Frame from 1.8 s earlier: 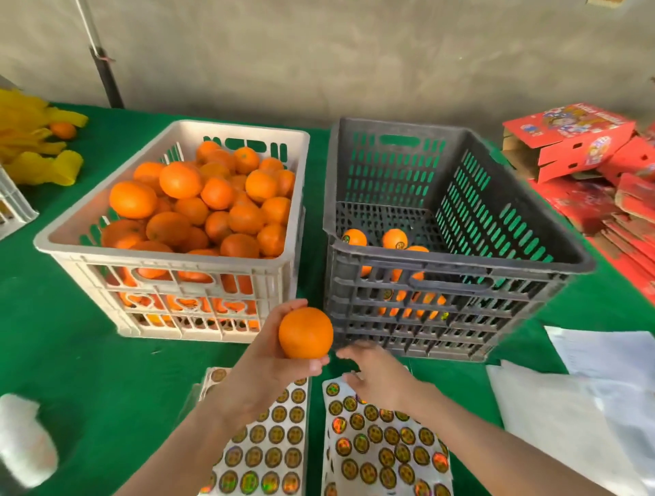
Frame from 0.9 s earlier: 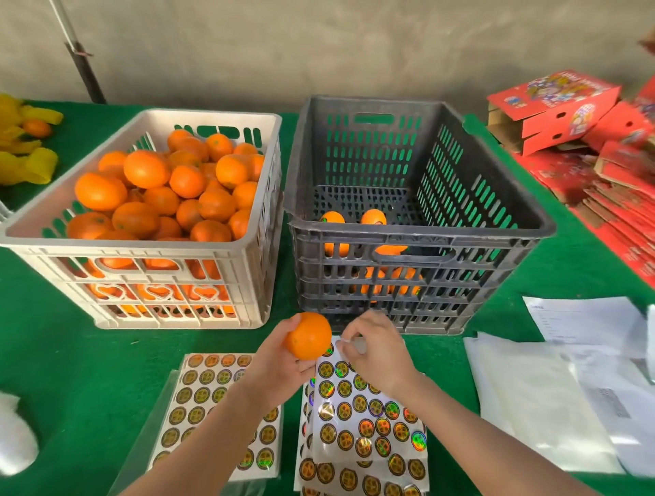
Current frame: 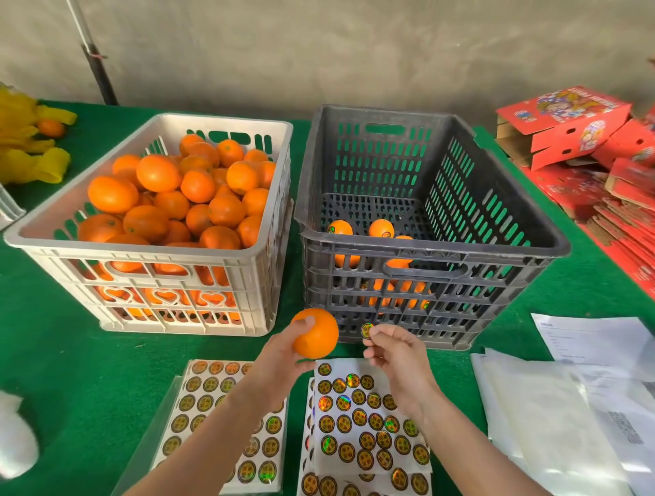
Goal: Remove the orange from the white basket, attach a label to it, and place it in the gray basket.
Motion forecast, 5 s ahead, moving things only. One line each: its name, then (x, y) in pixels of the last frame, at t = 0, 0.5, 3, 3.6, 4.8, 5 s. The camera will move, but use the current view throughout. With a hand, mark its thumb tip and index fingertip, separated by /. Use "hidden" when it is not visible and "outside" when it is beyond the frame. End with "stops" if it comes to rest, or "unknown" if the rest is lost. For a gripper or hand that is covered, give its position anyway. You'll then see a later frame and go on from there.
orange: (314, 333) (326, 312) hidden hidden hidden hidden
orange: hidden hidden (192, 163) (258, 275) (316, 348) (314, 344)
sticker sheet: (368, 421) (368, 421) (368, 421) (368, 423) (366, 436) (367, 432)
round holographic sticker: (367, 330) (346, 311) hidden hidden hidden hidden
left hand: (315, 325)/(308, 322) (337, 314)/(337, 279) (235, 187)/(212, 160) (276, 299)/(268, 265) (325, 349)/(323, 333) (324, 341)/(318, 332)
right hand: (370, 335)/(365, 333) (351, 309)/(351, 313) (383, 185)/(373, 181) (341, 357)/(331, 341) (343, 361)/(337, 362) (351, 357)/(347, 361)

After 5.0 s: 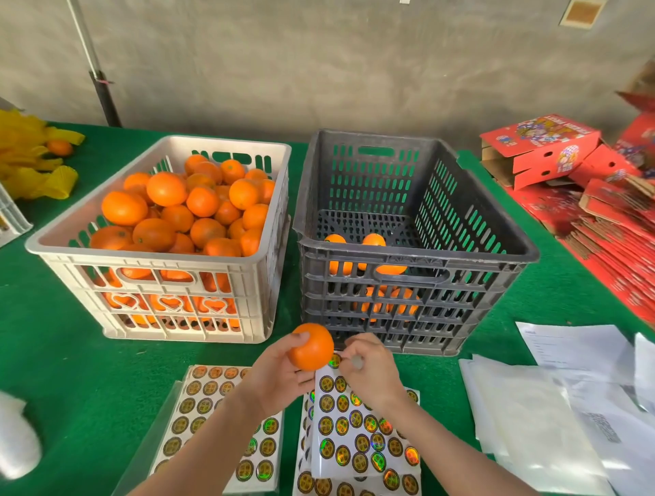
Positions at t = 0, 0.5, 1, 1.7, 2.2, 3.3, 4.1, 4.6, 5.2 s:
orange: (310, 347) (320, 342) (314, 324) (319, 298) (317, 299) (384, 191) hidden hidden hidden
round holographic sticker: hidden (345, 356) (365, 315) (359, 302) (340, 315) (388, 188) hidden hidden hidden
left hand: (319, 342)/(314, 337) (329, 343)/(330, 330) (330, 364)/(328, 294) (334, 324)/(317, 261) (323, 303)/(322, 278) (343, 215)/(345, 200) (282, 185)/(290, 172) (263, 193)/(236, 177) (275, 229)/(251, 160)
right hand: (345, 360)/(341, 364) (348, 357)/(341, 362) (367, 316)/(366, 326) (358, 297)/(358, 312) (342, 310)/(344, 319) (382, 213)/(383, 177) (303, 168)/(299, 160) (260, 196)/(260, 188) (284, 174)/(273, 161)

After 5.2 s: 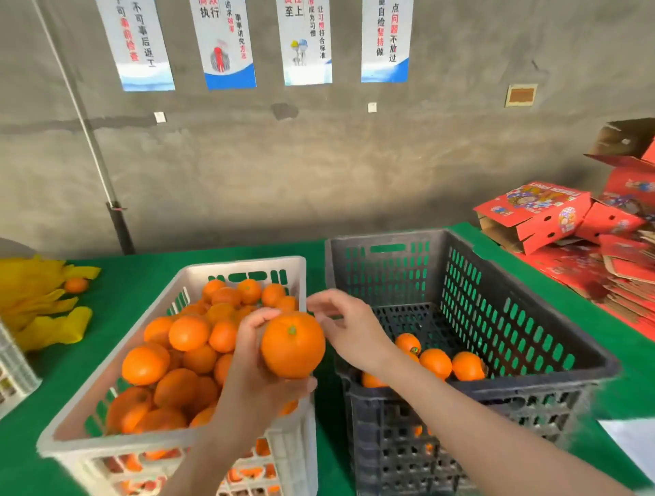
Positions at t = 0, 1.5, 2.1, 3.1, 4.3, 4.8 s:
orange: (293, 345) outside outside outside hidden hidden
left hand: (323, 388)/(288, 315) outside outside (428, 477)/(438, 469) (264, 382)/(262, 362) unknown
right hand: (317, 314)/(305, 302) outside outside outside unknown

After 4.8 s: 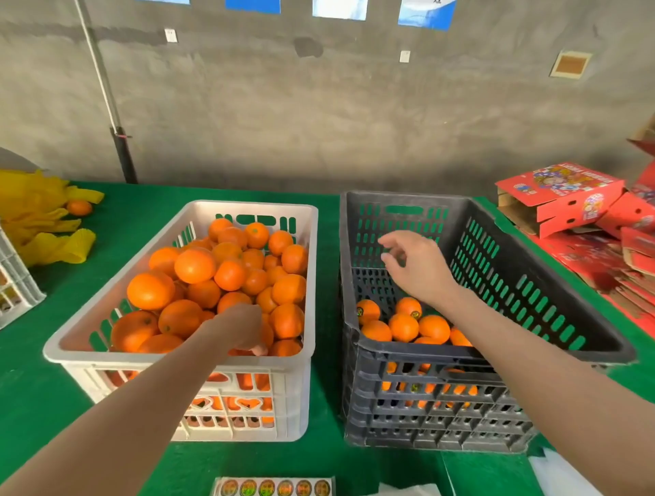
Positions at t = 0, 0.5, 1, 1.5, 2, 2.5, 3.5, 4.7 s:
orange: hidden (283, 295) (373, 483) (404, 471) (401, 466) (400, 473) (411, 429) (441, 330)
sticker sheet: (409, 491) (409, 491) outside outside outside outside outside outside
round holographic sticker: hidden hidden hidden hidden hidden (439, 458) (433, 443) hidden
right hand: (381, 255)/(377, 240) (376, 485)/(372, 477) (392, 463)/(390, 473) (429, 487)/(419, 469) (427, 490)/(422, 462) (448, 454)/(450, 467) (436, 433)/(442, 449) (457, 353)/(453, 339)

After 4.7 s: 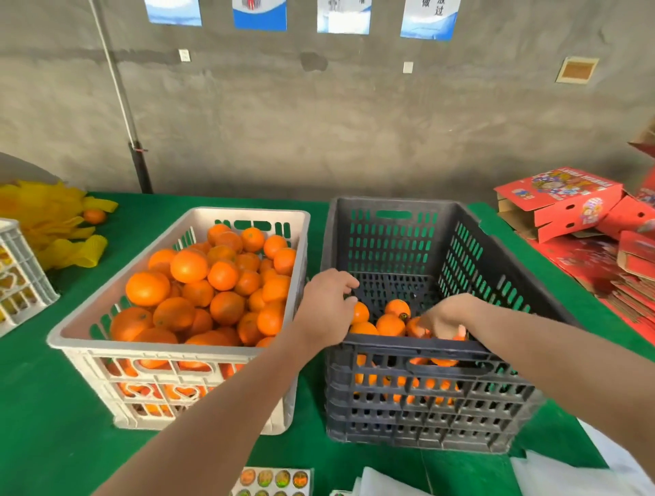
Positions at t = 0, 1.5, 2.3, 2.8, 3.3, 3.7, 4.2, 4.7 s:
orange: (188, 266) (309, 424) (343, 451) (344, 434) (347, 421) (337, 420) (371, 251) (374, 304)
sticker sheet: (389, 485) outside outside outside stops
round holographic sticker: hidden hidden hidden (394, 439) (361, 442) (348, 459) (373, 242) hidden
left hand: (352, 290)/(354, 275) (322, 453)/(323, 403) (350, 442)/(357, 438) (369, 492)/(357, 407) (348, 405)/(365, 401) (331, 408)/(356, 388) (257, 304)/(255, 290) (258, 309)/(256, 291)
right hand: (435, 351)/(434, 337) (369, 465)/(376, 474) (377, 480)/(377, 485) (392, 433)/(393, 446) (361, 436)/(366, 440) (328, 473)/(350, 381) (363, 270)/(370, 221) (380, 298)/(365, 269)

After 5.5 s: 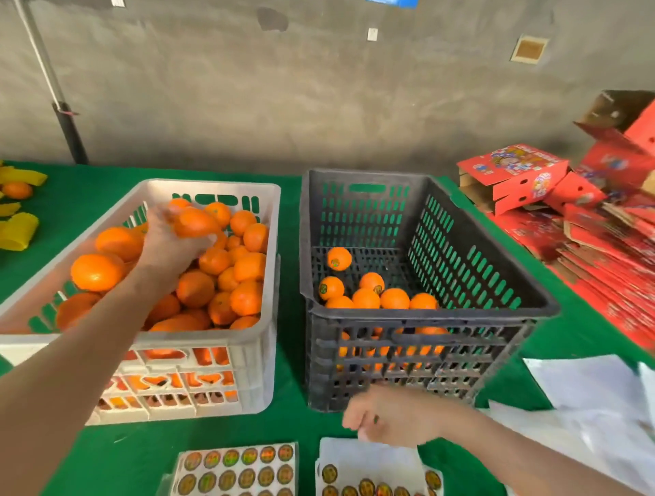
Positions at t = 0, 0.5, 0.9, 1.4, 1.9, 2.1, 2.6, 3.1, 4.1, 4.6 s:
orange: (195, 225) (301, 401) (338, 429) (336, 422) (339, 436) (347, 417) (336, 391) (341, 394) (419, 287) hidden
sticker sheet: (370, 475) outside outside outside outside stops
round holographic sticker: hidden hidden hidden hidden (385, 408) (379, 404) (361, 391) (355, 396) hidden hidden
left hand: (214, 235)/(178, 208) (324, 440)/(304, 385) (342, 428)/(330, 420) (346, 417)/(347, 420) (358, 455)/(332, 422) (345, 406)/(347, 404) (329, 368)/(339, 363) (336, 370)/(352, 359) (347, 269)/(346, 255) unknown
right hand: (358, 420)/(345, 417) (343, 443)/(353, 437) (358, 429)/(352, 420) (358, 458)/(352, 454) (385, 424)/(387, 412) (352, 459)/(369, 365) (363, 384)/(365, 398) (355, 390)/(361, 391) (408, 283)/(390, 265) (324, 250)/(321, 248)

